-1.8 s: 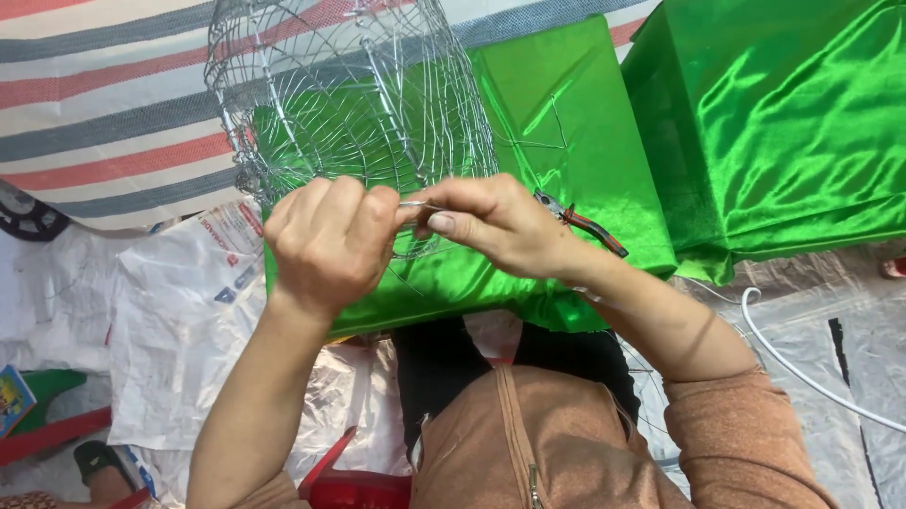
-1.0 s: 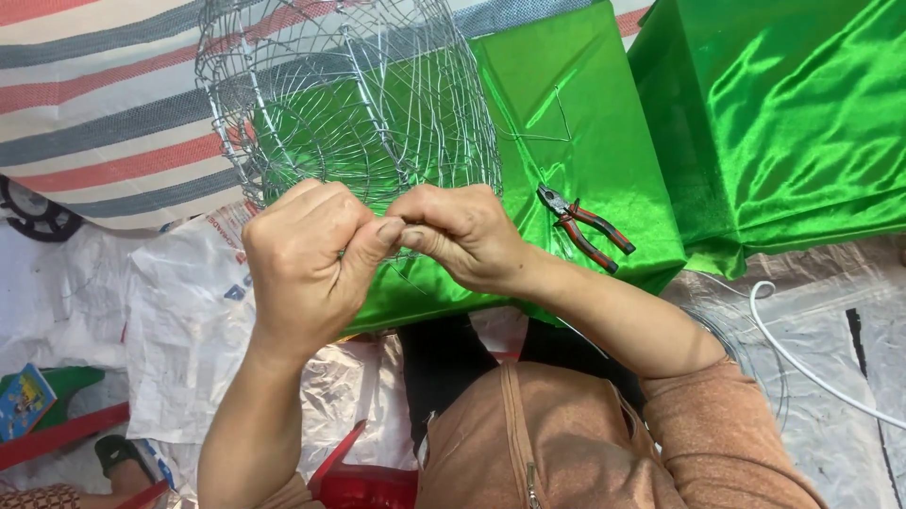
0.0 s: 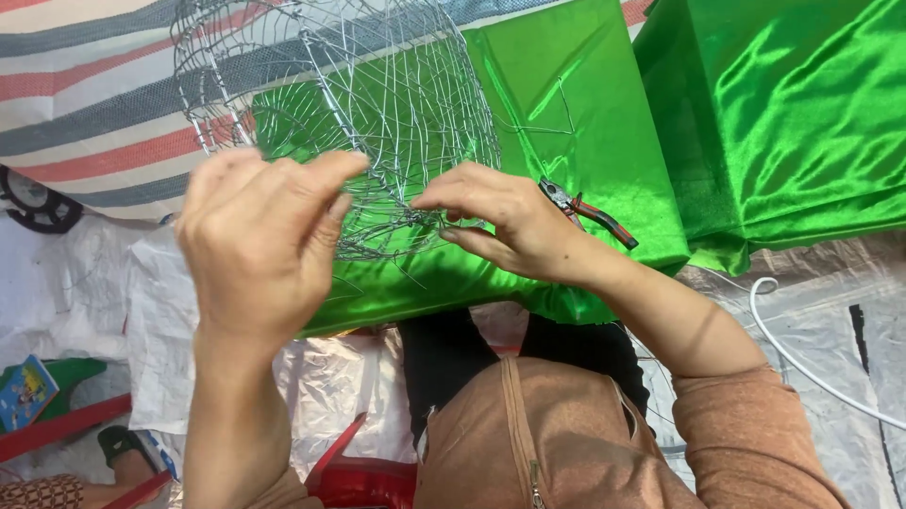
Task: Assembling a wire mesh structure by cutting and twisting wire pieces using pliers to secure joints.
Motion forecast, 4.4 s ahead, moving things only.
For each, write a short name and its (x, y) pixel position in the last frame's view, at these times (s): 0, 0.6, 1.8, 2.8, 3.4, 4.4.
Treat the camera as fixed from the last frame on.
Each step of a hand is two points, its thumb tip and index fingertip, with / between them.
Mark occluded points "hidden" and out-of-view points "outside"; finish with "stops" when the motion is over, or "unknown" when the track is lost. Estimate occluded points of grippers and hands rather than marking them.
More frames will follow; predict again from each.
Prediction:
wire mesh basket: (340, 106) (346, 100) (348, 111) (371, 99) (372, 103) (383, 111)
bent wire strand: (422, 216) (411, 217) (414, 196) (437, 207) (422, 219) (443, 246)
left hand: (355, 192)/(357, 159) (412, 213)/(355, 221) (408, 165)/(346, 201) (394, 200)/(392, 230) (379, 214)/(376, 231) (408, 177)/(388, 216)
right hand: (437, 235)/(414, 203) (417, 238)/(416, 213) (430, 216)/(415, 216) (444, 205)/(444, 218) (432, 204)/(450, 232) (445, 225)/(422, 190)

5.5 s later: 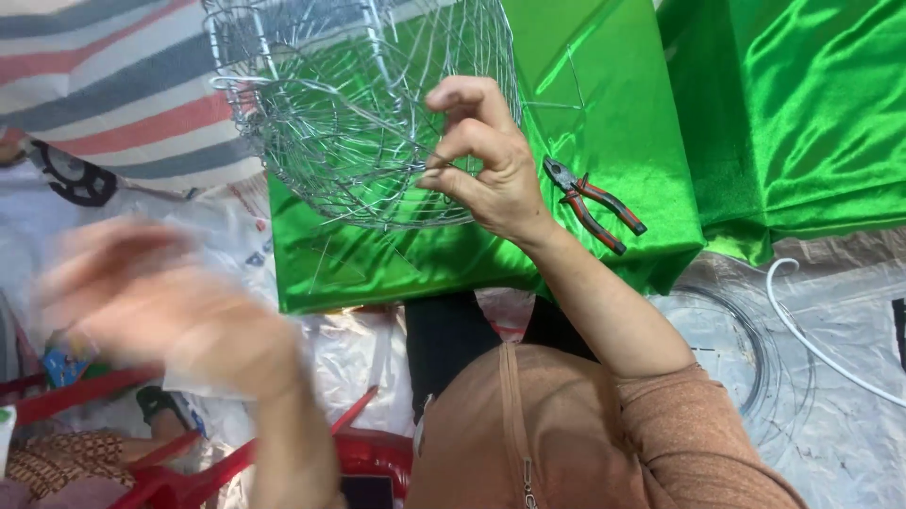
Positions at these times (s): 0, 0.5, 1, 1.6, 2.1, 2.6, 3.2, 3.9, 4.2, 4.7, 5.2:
wire mesh basket: (365, 85) (375, 63) (400, 45) (375, 54) (360, 30) (338, 39) (370, 1) (451, 100) (460, 188) stops
bent wire strand: (347, 106) (476, 128) (491, 102) (511, 109) (527, 75) (538, 65) (570, 80) (483, 272) (490, 277) (484, 297) (469, 320)
left hand: (89, 344)/(94, 255) (362, 131)/(346, 88) (388, 60)/outside (413, 78)/(386, 1) (430, 115)/outside (414, 152)/(363, 30) outside (450, 276)/(460, 263) (461, 332)/(440, 306) (483, 287)/(479, 272) (469, 306)/(472, 287)
right hand: (415, 175)/(432, 171) (454, 158)/(466, 154) (451, 129)/(470, 120) (495, 160)/(497, 121) (512, 110)/(515, 121) (502, 121)/(513, 148) (485, 126)/(490, 136) (465, 263)/(460, 261) (474, 271)/(468, 263) (474, 317)/(471, 287) (469, 340)/(466, 333)

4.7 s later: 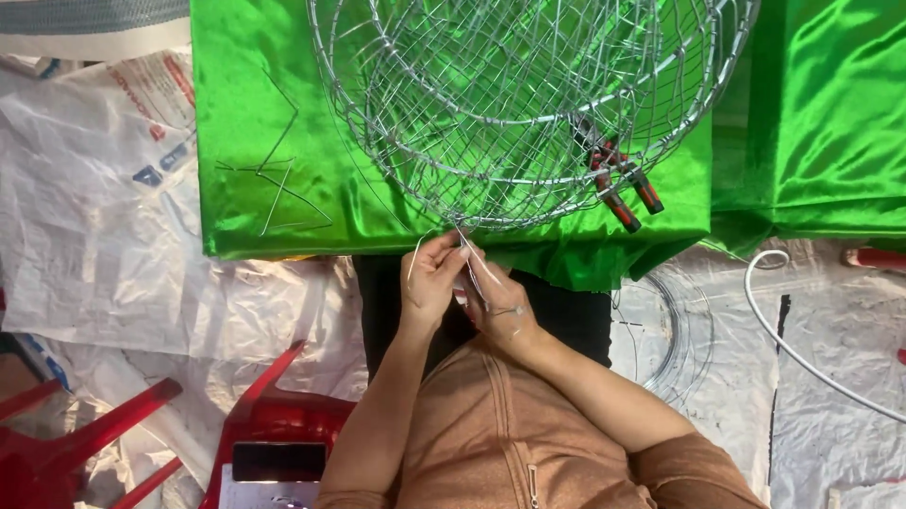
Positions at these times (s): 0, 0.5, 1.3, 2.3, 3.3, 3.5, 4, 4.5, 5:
bent wire strand: (474, 262) (456, 286) (430, 284) (404, 283) (405, 285) (407, 284) (409, 287) (398, 281) (395, 275)
left hand: (474, 250)/(468, 231) (453, 269)/(456, 247) (417, 312)/(419, 311) (396, 290)/(396, 295) (395, 291)/(395, 291) (394, 292)/(393, 290) (390, 288)/(393, 294) (391, 285)/(389, 283) (390, 296)/(398, 296)
right hand: (461, 283)/(464, 248) (460, 310)/(455, 302) (434, 304)/(428, 289) (419, 247)/(422, 265) (420, 289)/(408, 279) (415, 288)/(407, 280) (416, 290)/(415, 285) (406, 281)/(402, 265) (414, 278)/(413, 277)

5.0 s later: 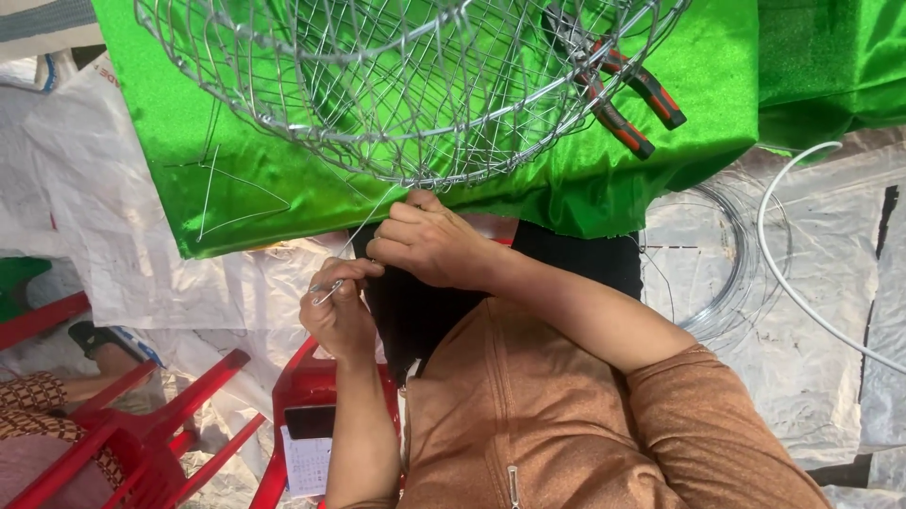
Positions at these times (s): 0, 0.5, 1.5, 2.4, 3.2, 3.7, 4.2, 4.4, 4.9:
wire mesh basket: (411, 54) (411, 54) (373, 64) (371, 17) hidden hidden hidden (386, 10) (386, 10)
bent wire strand: (354, 254) (360, 258) (346, 185) (398, 174) (395, 146) (396, 120) (411, 116) (425, 115) (426, 115)
left hand: (345, 283)/(367, 275) (335, 261)/(360, 261) (313, 207)/(326, 197) (374, 213)/(381, 206) (335, 118)/(353, 117) (347, 103)/(351, 99) (362, 91)/(358, 77) (376, 86)/(363, 64) (374, 81)/(365, 57)
right hand: (375, 255)/(380, 252) (373, 263)/(387, 256) (393, 99)/(364, 54) outside/(501, 61) unknown

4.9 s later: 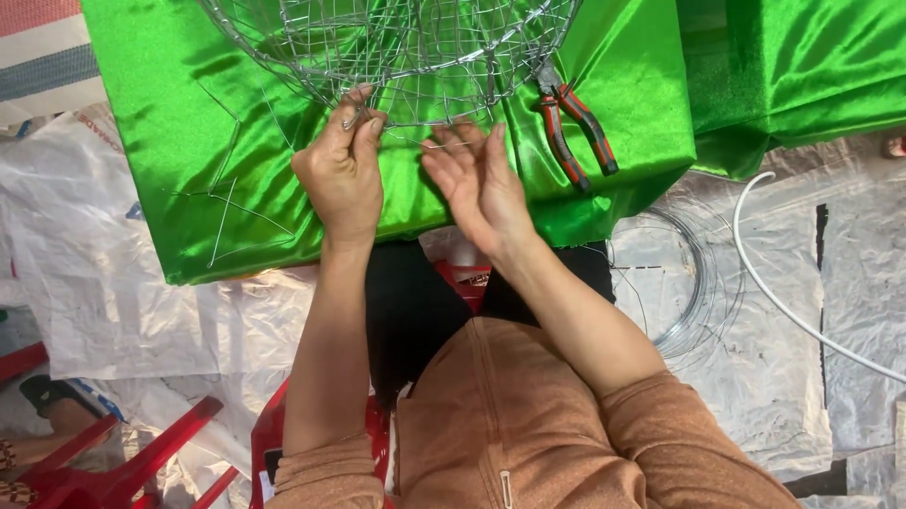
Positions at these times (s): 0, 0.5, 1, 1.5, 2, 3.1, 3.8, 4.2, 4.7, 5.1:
red and black pliers: (562, 109) (562, 109) (562, 109) (564, 109) (542, 268) (451, 243) (443, 245) (480, 250) (446, 234) (442, 233)
bent wire strand: (418, 143) (413, 145) (422, 148) (434, 161) (442, 172) (447, 175) (444, 176) (430, 165) (438, 163) (440, 164)
left hand: (372, 114)/(364, 94) (379, 126)/(378, 106) (374, 125)/(372, 99) (390, 145)/(387, 117) (406, 176)/(406, 170) (415, 181)/(417, 171) (419, 182)/(419, 181) (394, 173)/(405, 168) (398, 171)/(395, 178) (397, 167)/(394, 177)
right hand: (499, 127)/(463, 126) (417, 145)/(408, 138) (474, 198)/(470, 186) (558, 148)/(584, 146) (532, 320)/(520, 307) (440, 295)/(429, 280) (447, 295)/(439, 285) (481, 299)/(471, 271) (437, 285)/(419, 252) (439, 293)/(417, 263)

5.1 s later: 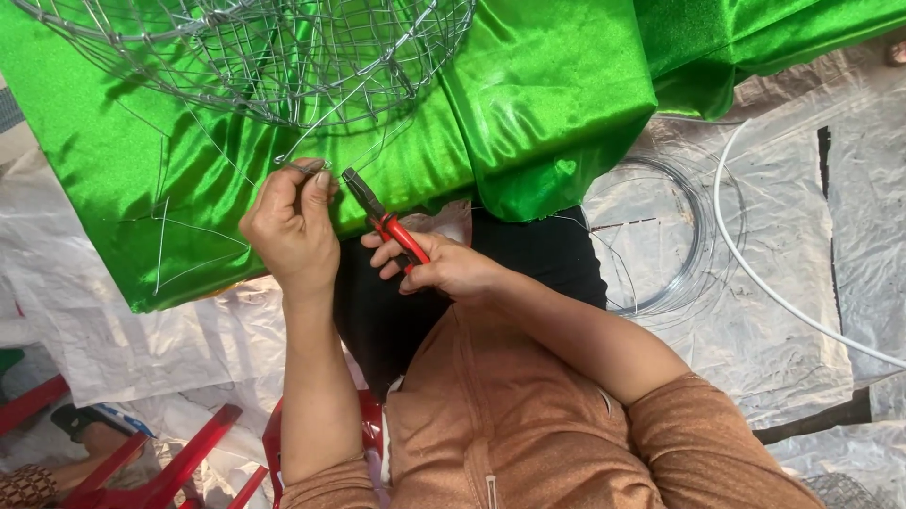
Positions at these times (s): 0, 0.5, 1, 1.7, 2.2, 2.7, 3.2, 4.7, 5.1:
red and black pliers: (389, 225) (395, 220) (394, 217) (393, 211) (480, 201) (520, 87) stops
bent wire strand: (368, 153) (368, 156) (360, 154) (367, 154) (351, 151) (341, 153) (340, 149) (377, 147) (380, 123)
left hand: (319, 164)/(320, 175) (323, 166)/(322, 182) (310, 168)/(310, 185) (331, 169)/(322, 192) (319, 158)/(317, 163) (312, 158)/(313, 162) (312, 154)/(315, 160) (320, 142)/(317, 138) (317, 146)/(317, 149)
right hand: (401, 286)/(373, 258) (410, 280)/(382, 260) (424, 269)/(404, 266) (420, 246)/(422, 251) (502, 244)/(486, 232) (521, 139)/(544, 100) (351, 126)/(359, 124) (436, 139)/(442, 156) (437, 92)/(443, 115)

